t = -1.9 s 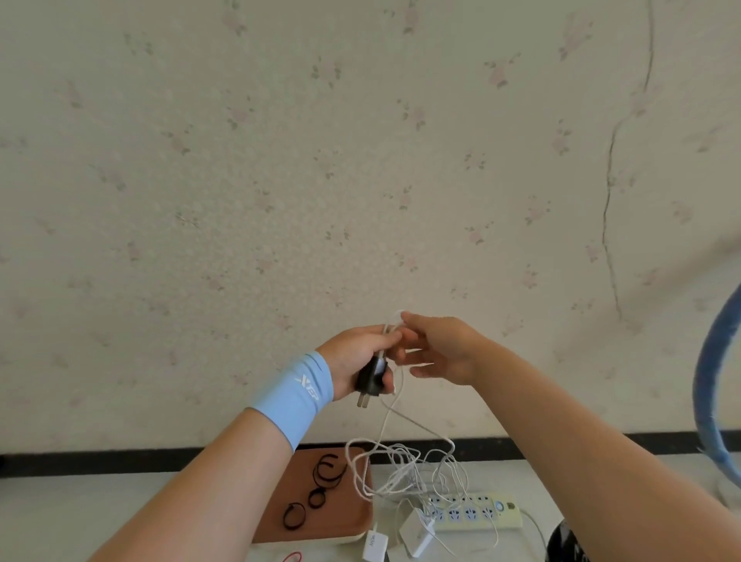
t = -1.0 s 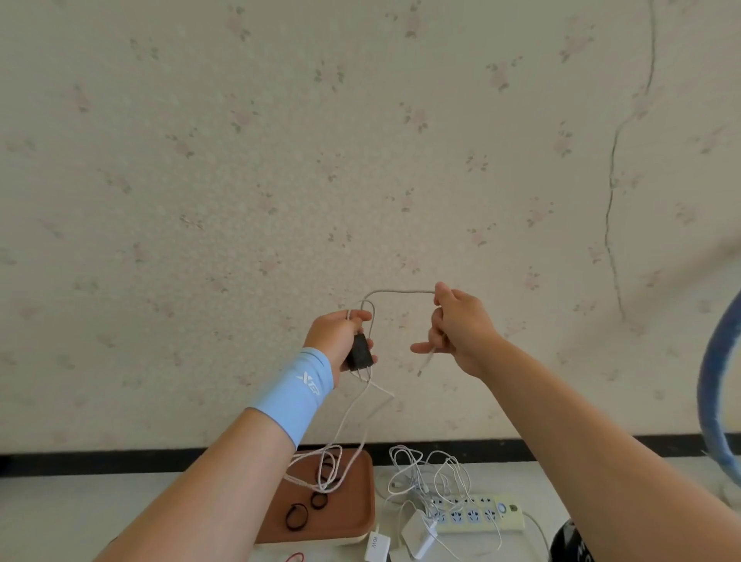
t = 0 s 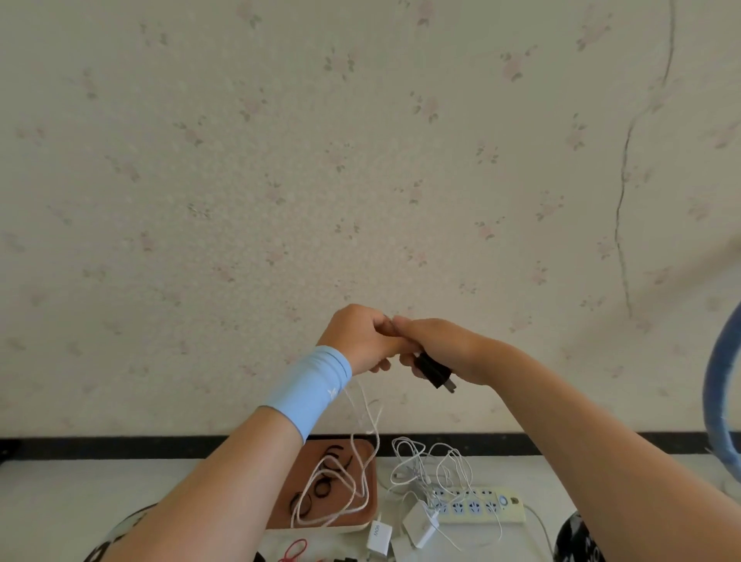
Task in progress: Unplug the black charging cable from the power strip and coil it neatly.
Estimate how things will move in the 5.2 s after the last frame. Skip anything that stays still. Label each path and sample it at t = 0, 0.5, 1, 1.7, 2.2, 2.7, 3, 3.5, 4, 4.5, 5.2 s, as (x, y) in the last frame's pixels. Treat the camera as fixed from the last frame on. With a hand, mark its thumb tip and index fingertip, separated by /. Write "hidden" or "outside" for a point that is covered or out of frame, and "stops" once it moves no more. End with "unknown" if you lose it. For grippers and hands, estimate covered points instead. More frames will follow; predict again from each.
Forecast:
black charger with white cable: (431, 367) (428, 358) (453, 353) (435, 419) (440, 404) (421, 391) (402, 397) (414, 373) (437, 380) (431, 399) (422, 358)
left hand: (417, 345)/(401, 346) (392, 345)/(392, 326) (354, 291)/(366, 307) (351, 306)/(349, 319) (358, 334)/(375, 333) (361, 370)/(363, 374) (341, 339)/(339, 345) (390, 368)/(393, 380) (367, 312)/(381, 315) (362, 300)/(372, 301) (406, 357)/(398, 357)
right hand: (390, 317)/(395, 354) (400, 325)/(391, 344) (426, 325)/(412, 337) (376, 415)/(382, 427) (392, 384)/(390, 400) (375, 374)/(371, 391) (360, 406)/(360, 407) (382, 341)/(376, 345) (395, 334)/(387, 356) (380, 375)/(386, 386) (403, 317)/(393, 319)

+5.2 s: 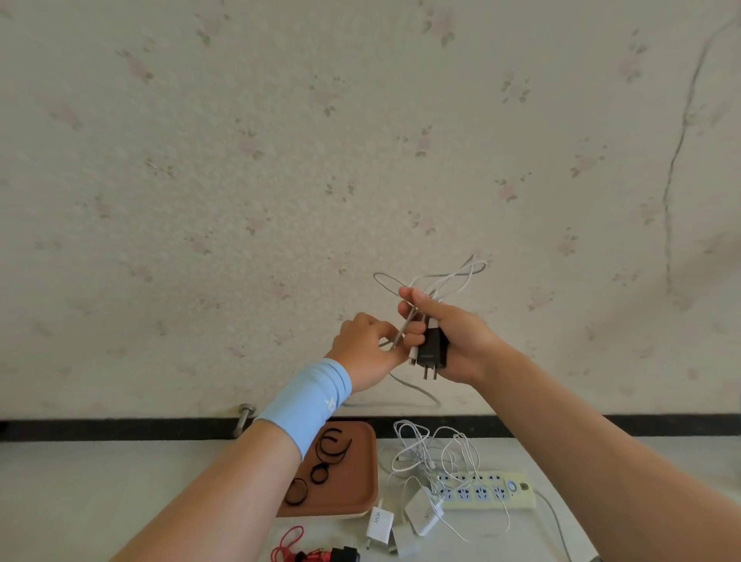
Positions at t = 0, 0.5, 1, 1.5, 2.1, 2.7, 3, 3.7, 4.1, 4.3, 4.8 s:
black charger with white cable: (430, 345) (436, 391) (446, 387) (460, 397) (456, 370) (457, 348) (461, 349) (471, 348) (464, 352) (474, 354) (473, 361)
left hand: (410, 343)/(401, 343) (366, 304)/(372, 306) (333, 302)/(337, 303) (346, 327)/(337, 357) (400, 352)/(393, 360) (361, 363)/(384, 333) (379, 323)/(382, 344) (369, 339)/(358, 353) (374, 396)/(357, 412) (352, 320)/(363, 334) (305, 424)/(312, 418)
right hand: (407, 296)/(395, 299) (360, 364)/(378, 386) (375, 348)/(384, 375) (392, 380)/(415, 389) (398, 314)/(413, 343) (439, 280)/(435, 308) (447, 281)/(442, 309) (467, 290)/(459, 313) (466, 296)/(456, 316) (478, 301)/(468, 321) (463, 307)/(456, 329)

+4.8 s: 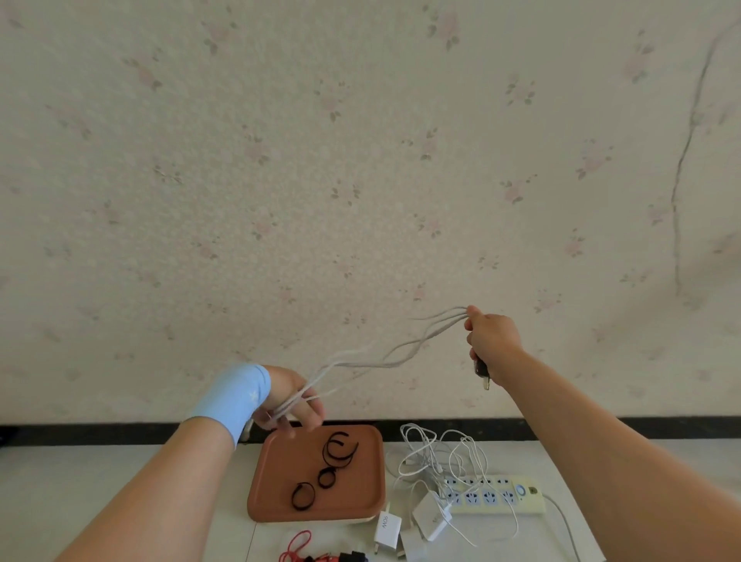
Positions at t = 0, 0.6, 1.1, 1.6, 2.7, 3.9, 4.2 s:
black charger with white cable: (480, 364) (453, 374) (468, 357) (455, 392) (434, 410) (430, 393) (416, 390)
left hand: (313, 428)/(320, 421) (394, 376)/(368, 303) (401, 351)/(397, 358) (380, 320)/(376, 331) (346, 285)/(356, 321) (336, 294)/(333, 316) (337, 292)/(332, 312)
right hand: (470, 309)/(463, 332) (402, 320)/(405, 350) (433, 290)/(437, 321) (375, 376)/(390, 387) (358, 404)/(356, 401) (368, 345)/(364, 374) (368, 375)/(364, 385)

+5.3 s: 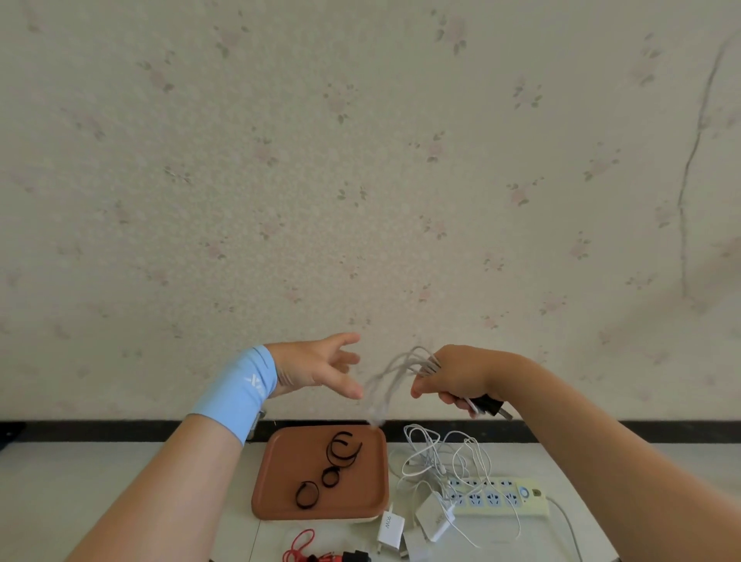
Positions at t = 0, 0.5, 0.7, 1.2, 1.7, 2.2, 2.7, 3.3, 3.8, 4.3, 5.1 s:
black charger with white cable: (472, 396) (460, 379) (455, 381) (440, 399) (441, 381) (422, 385) (418, 392) (402, 398) (392, 376) (411, 368) (376, 389)
left hand: (365, 399)/(363, 341) (410, 361)/(406, 361) (403, 346)/(402, 356) (396, 334)/(377, 367) (398, 336)/(386, 351) (386, 307)/(396, 332) (391, 301)/(396, 325) (388, 319)/(392, 299) (373, 280)/(387, 279) (412, 321)/(418, 334) (413, 377)/(409, 378)
right hand: (416, 389)/(423, 397) (408, 367)/(425, 371) (403, 358)/(410, 372) (399, 374)/(381, 331) (393, 349)/(392, 363) (364, 367)/(380, 370) (383, 386)/(383, 395) (364, 400)/(366, 395) (361, 392)/(368, 399) (372, 362)/(381, 376) (410, 294)/(384, 301)

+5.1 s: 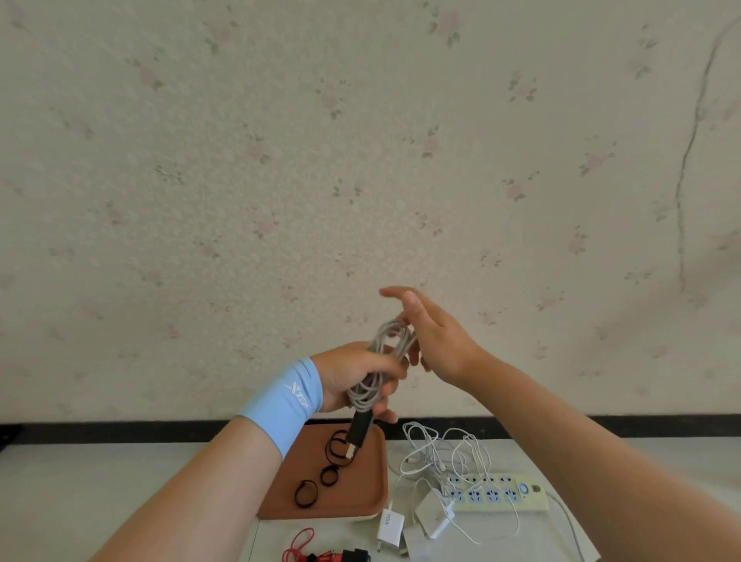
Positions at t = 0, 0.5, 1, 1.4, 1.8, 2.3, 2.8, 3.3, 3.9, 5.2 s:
black charger with white cable: (372, 388) (334, 412) (303, 440) (295, 451) (285, 461) (280, 473) (268, 461) (302, 384) (399, 369) (401, 350)
black velcro cable tie: (306, 494) (306, 494) (306, 494) (306, 494) (306, 494) (301, 482) (335, 447) (389, 392) (442, 314) (410, 327)
left hand: (409, 375)/(405, 376) (379, 410)/(368, 408) (336, 422)/(320, 434) (314, 446)/(310, 451) (289, 468)/(288, 476) (290, 470)/(285, 480) (300, 440)/(291, 453) (327, 368)/(332, 373) (434, 351)/(420, 372) (417, 323)/(426, 333)
right hand: (405, 292)/(379, 299) (347, 347)/(365, 368) (319, 376)/(329, 395) (309, 392)/(320, 414) (328, 460)/(323, 464) (311, 495)/(310, 498) (327, 448)/(313, 438) (373, 382)/(367, 396) (405, 281)/(424, 316) (398, 321)/(400, 324)

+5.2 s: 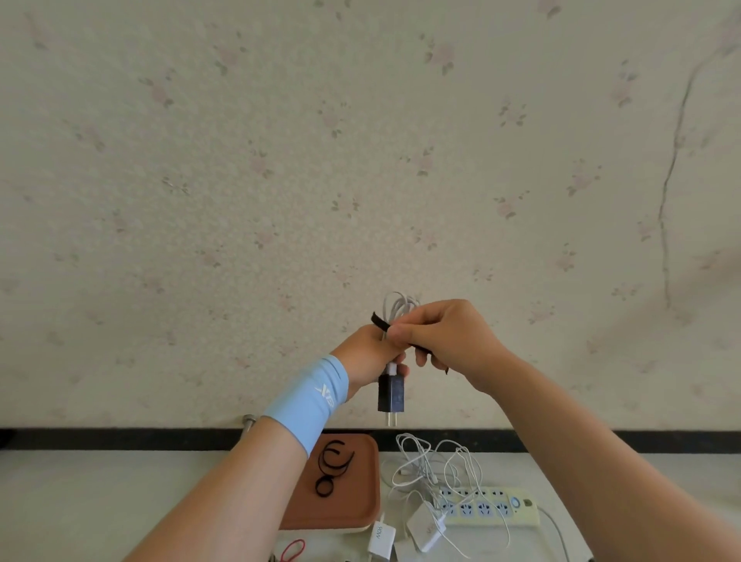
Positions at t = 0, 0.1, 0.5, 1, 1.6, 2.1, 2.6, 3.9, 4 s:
black charger with white cable: (394, 359) (390, 360) (389, 352) (382, 344) (375, 373) (382, 369) (379, 383) (378, 374) (377, 375)
black velcro cable tie: (403, 337) (403, 339) (408, 338) (397, 331) (387, 357) (391, 352) (389, 364) (387, 347) (392, 353)
left hand: (410, 333)/(418, 344) (410, 339)/(420, 346) (393, 310)/(413, 340) (389, 304)/(401, 330) (403, 339)/(388, 364) (397, 329)/(386, 355) (389, 343)/(387, 368) (387, 325)/(390, 352) (393, 328)/(392, 356)
right hand: (391, 331)/(393, 334) (391, 332)/(399, 339) (392, 322)/(400, 337) (413, 349)/(408, 352) (416, 344)/(394, 351) (404, 354)/(399, 350) (403, 350)/(398, 352) (389, 360)/(390, 339) (394, 372)/(395, 363)

